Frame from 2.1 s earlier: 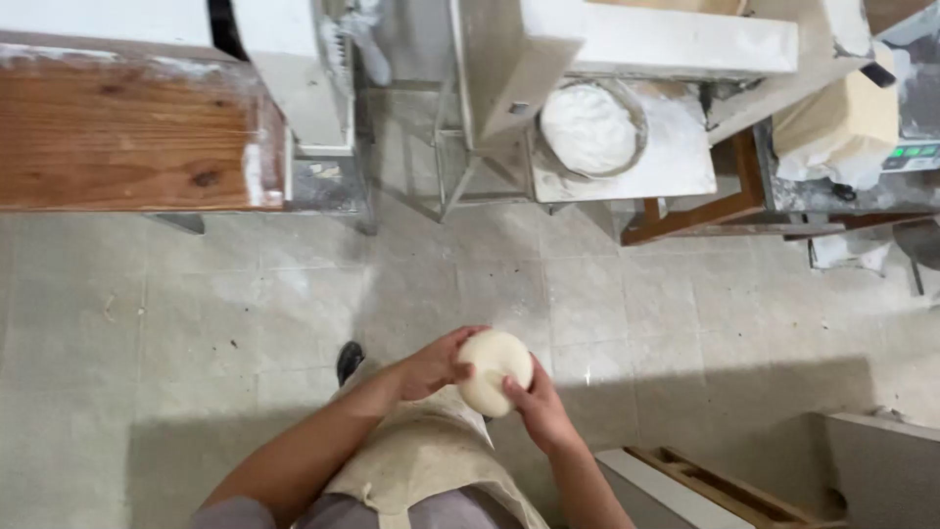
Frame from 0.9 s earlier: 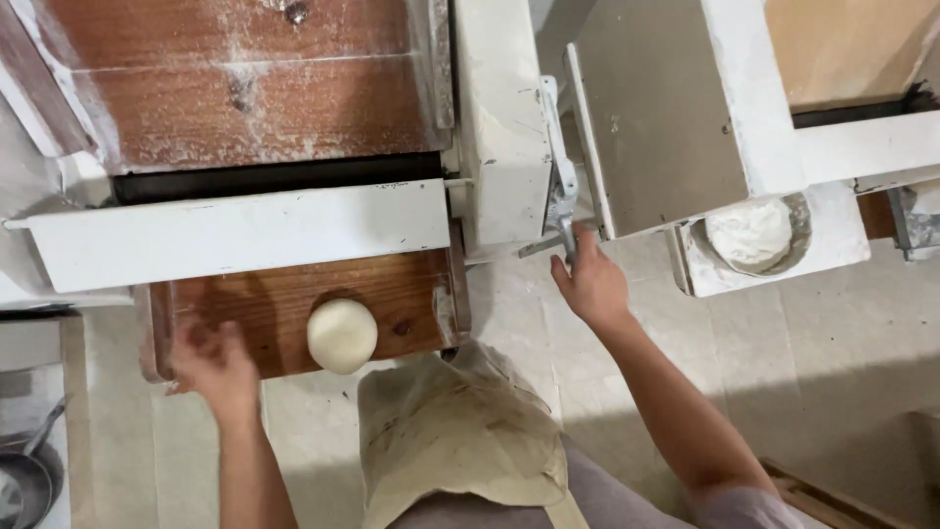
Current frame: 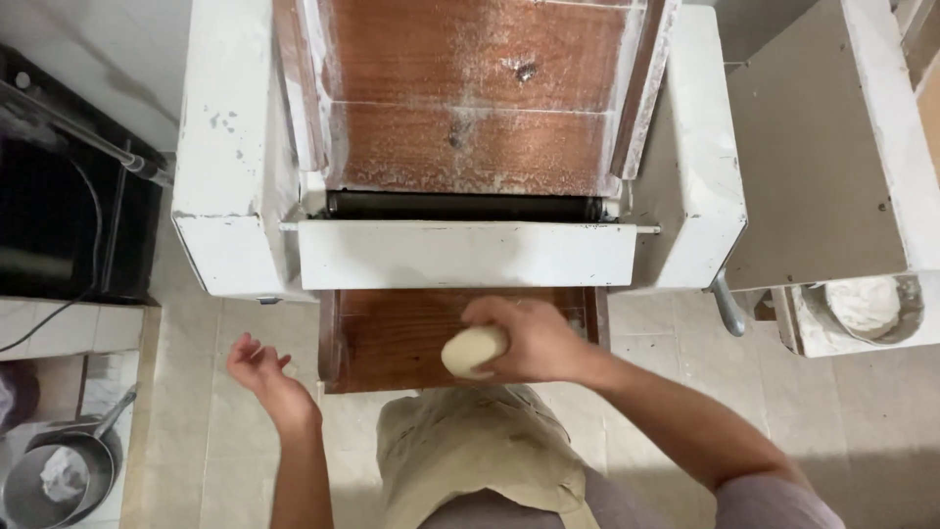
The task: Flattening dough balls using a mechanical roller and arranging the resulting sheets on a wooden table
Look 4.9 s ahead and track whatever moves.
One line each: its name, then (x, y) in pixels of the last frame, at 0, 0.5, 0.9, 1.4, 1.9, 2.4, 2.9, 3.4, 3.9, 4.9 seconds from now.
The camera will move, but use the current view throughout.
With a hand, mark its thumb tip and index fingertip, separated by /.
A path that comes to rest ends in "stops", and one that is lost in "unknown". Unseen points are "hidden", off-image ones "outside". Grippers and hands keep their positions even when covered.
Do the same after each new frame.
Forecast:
white dough piece: (474, 350) (498, 190) (488, 214) (499, 299) (518, 330) (505, 339) (504, 361) (551, 315) (534, 233) (487, 205)
gray metal lever handle: (728, 307) (728, 307) (728, 307) (717, 295) (723, 299) (720, 290) (753, 276) (762, 293) stops
left hand: (270, 350)/(245, 341) (403, 293)/(424, 282) (462, 253)/(470, 245) (498, 280)/(485, 272) (504, 323)/(487, 295) (532, 310)/(505, 310) (532, 320)/(508, 326) (548, 295)/(546, 271) (537, 218)/(521, 224) (485, 271)/(491, 280)
right hand: (470, 373)/(471, 325) (531, 203)/(545, 172) (717, 369)/(698, 339) (704, 308)/(718, 285) (710, 311)/(737, 274) (719, 294)/(729, 265) (746, 291)/(772, 256) (557, 320)/(554, 265) (533, 235)/(551, 208) (503, 323)/(490, 320)

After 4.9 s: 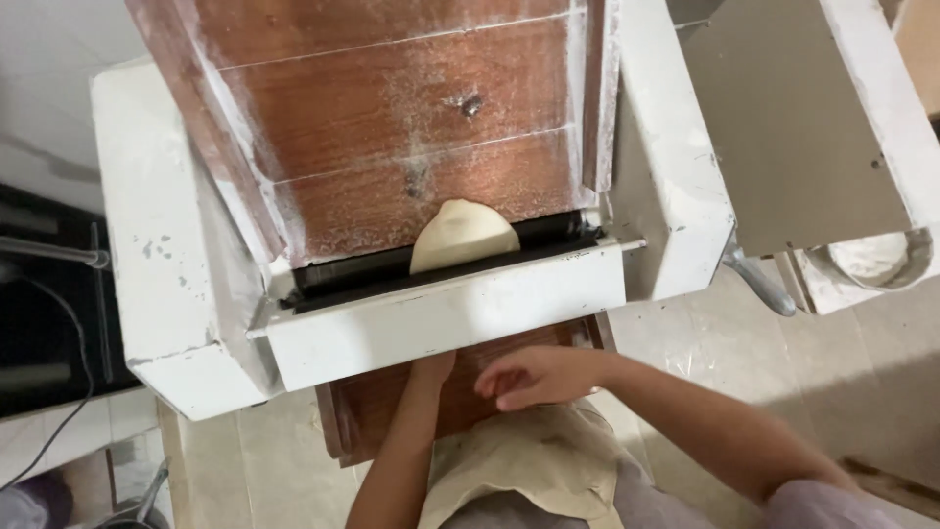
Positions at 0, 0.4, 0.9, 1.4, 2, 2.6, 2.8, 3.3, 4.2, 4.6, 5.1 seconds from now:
white dough piece: (463, 240) (463, 240) (492, 361) (505, 370) (496, 373) (492, 368) (507, 396) (439, 174) (444, 234) (459, 359) (468, 400)
gray metal lever handle: (765, 288) (765, 288) (765, 288) (748, 277) (765, 269) (749, 280) (769, 297) stops
left hand: (476, 316)/(486, 317) (471, 327)/(473, 304) (490, 385)/(473, 365) (516, 405)/(495, 388) (507, 410)/(491, 394) (498, 403)/(488, 385) (513, 418)/(507, 397) (398, 452)/(427, 433) (462, 315)/(457, 288) (470, 377)/(461, 349) (490, 484)/(488, 455)
right hand: (503, 387)/(490, 380) (507, 337)/(506, 323) (528, 376)/(526, 357) (739, 293)/(750, 265) (771, 278)/(761, 255) (751, 296)/(755, 266) (551, 462)/(546, 403) (441, 123)/(442, 87) (487, 337)/(510, 322) (474, 348)/(472, 335) (473, 453)/(471, 444)

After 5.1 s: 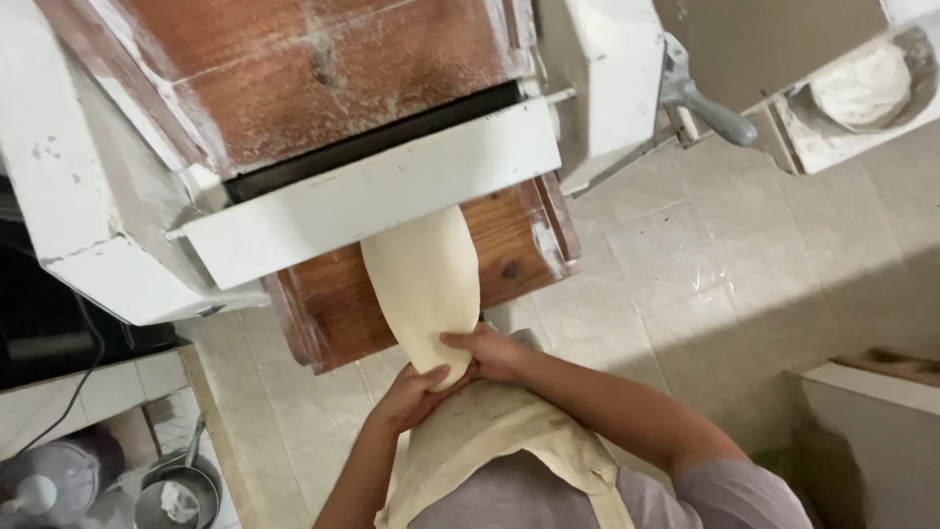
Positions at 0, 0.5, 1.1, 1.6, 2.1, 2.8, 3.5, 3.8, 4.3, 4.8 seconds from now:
white dough piece: (425, 287) (584, 452) outside (865, 502) outside outside outside outside outside outside
left hand: (457, 366)/(458, 344) (516, 341)/(553, 364) (727, 518)/(725, 513) (870, 448)/(869, 449) outside outside outside outside outside outside
right hand: (435, 337)/(437, 332) (571, 467)/(571, 462) outside outside outside outside outside outside outside outside

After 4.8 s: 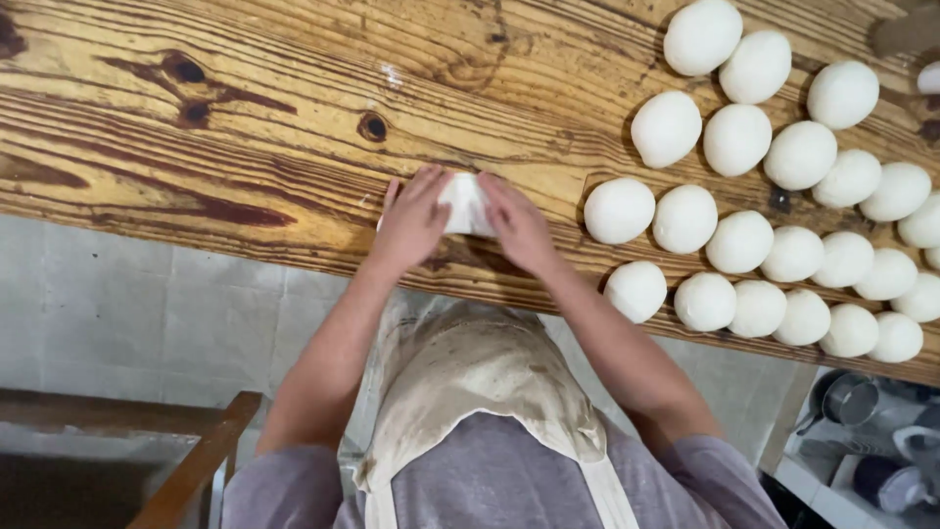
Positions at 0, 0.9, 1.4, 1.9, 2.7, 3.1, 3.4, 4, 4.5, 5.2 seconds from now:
white dough piece: (461, 204) (454, 258) (488, 259) (488, 259) (488, 259) (488, 259) (488, 259) (488, 259) (488, 259) hidden
white dough piece: (702, 35) (702, 35) hidden hidden (714, 39) (730, 80) (736, 75) (580, 84) (576, 123) (813, 442)
left hand: (451, 208)/(453, 174) (457, 296)/(462, 253) (432, 277)/(431, 230) (408, 290)/(411, 261) (696, 18)/(684, 14) (780, 58)/(739, 53) (754, 73)/(735, 35) (606, 95)/(588, 40) (575, 140)/(561, 85) (803, 433)/(805, 412)
right hand: (484, 209)/(477, 178) (460, 298)/(459, 260) (622, 192)/(639, 179) (635, 278)/(666, 255) unknown

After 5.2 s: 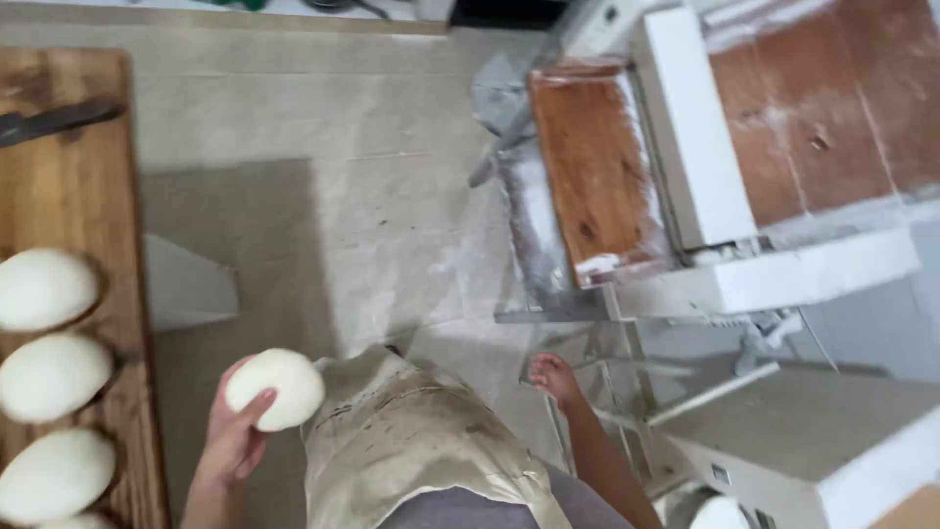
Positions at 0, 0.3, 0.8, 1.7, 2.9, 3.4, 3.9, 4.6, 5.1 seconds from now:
white dough piece: (275, 389) (482, 238) (619, 130) (631, 123) (703, 135) (674, 148) (608, 155) (603, 162) (668, 153)
gray metal lever handle: hidden (721, 369) (732, 347) (717, 323) (717, 323) (717, 323) (712, 336) (725, 340) (746, 334)
left hand: (272, 394)/(256, 363) (488, 250)/(476, 222) (619, 142)/(612, 123) outside (623, 127)/(626, 126) (639, 151)/(642, 147) (599, 161)/(602, 151) (588, 168)/(592, 160) (662, 128)/(635, 168)
right hand: (541, 360)/(537, 357) (703, 410)/(680, 395) (725, 334)/(743, 347) (630, 173)/(647, 175) (765, 94)/(780, 90) (697, 229)/(702, 218) (691, 321)/(723, 340) (714, 340)/(740, 344) (661, 184)/(687, 156)

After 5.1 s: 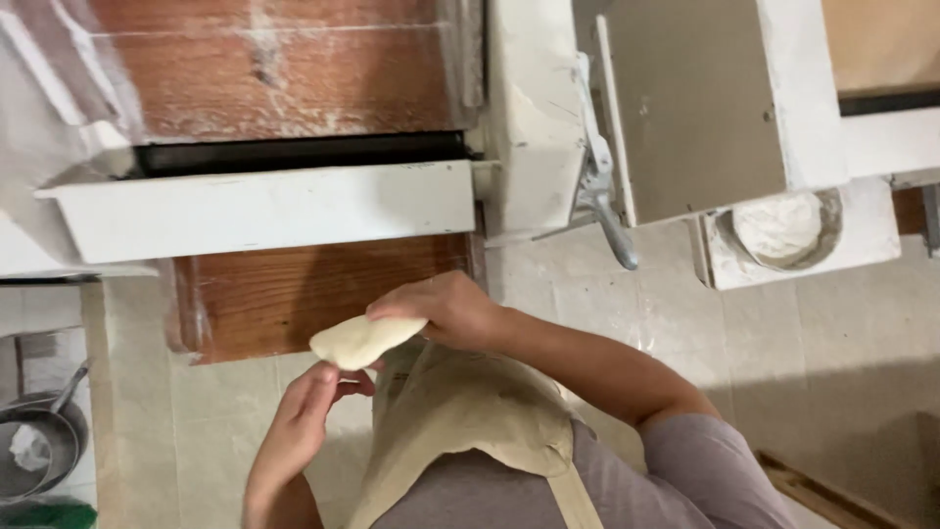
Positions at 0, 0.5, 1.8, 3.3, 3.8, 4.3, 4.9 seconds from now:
white dough piece: (366, 338) (340, 79) (368, 288) (328, 77) (286, 108) (346, 244) (387, 279)
gray metal lever handle: (617, 238) (617, 238) (613, 226) hidden hidden (610, 217) (626, 218)
left hand: (333, 366)/(379, 360) (264, 297)/(294, 287) (372, 316)/(359, 297) (289, 304)/(310, 293) (352, 245)/(348, 229) (372, 297)/(358, 268) (374, 344)/(361, 319)
right hand: (403, 320)/(373, 311) (332, 8)/(340, 28) (600, 231)/(618, 207) (316, 21)/(336, 27) (441, 184)/(433, 143) (588, 233)/(618, 200) (627, 236)/(626, 198)

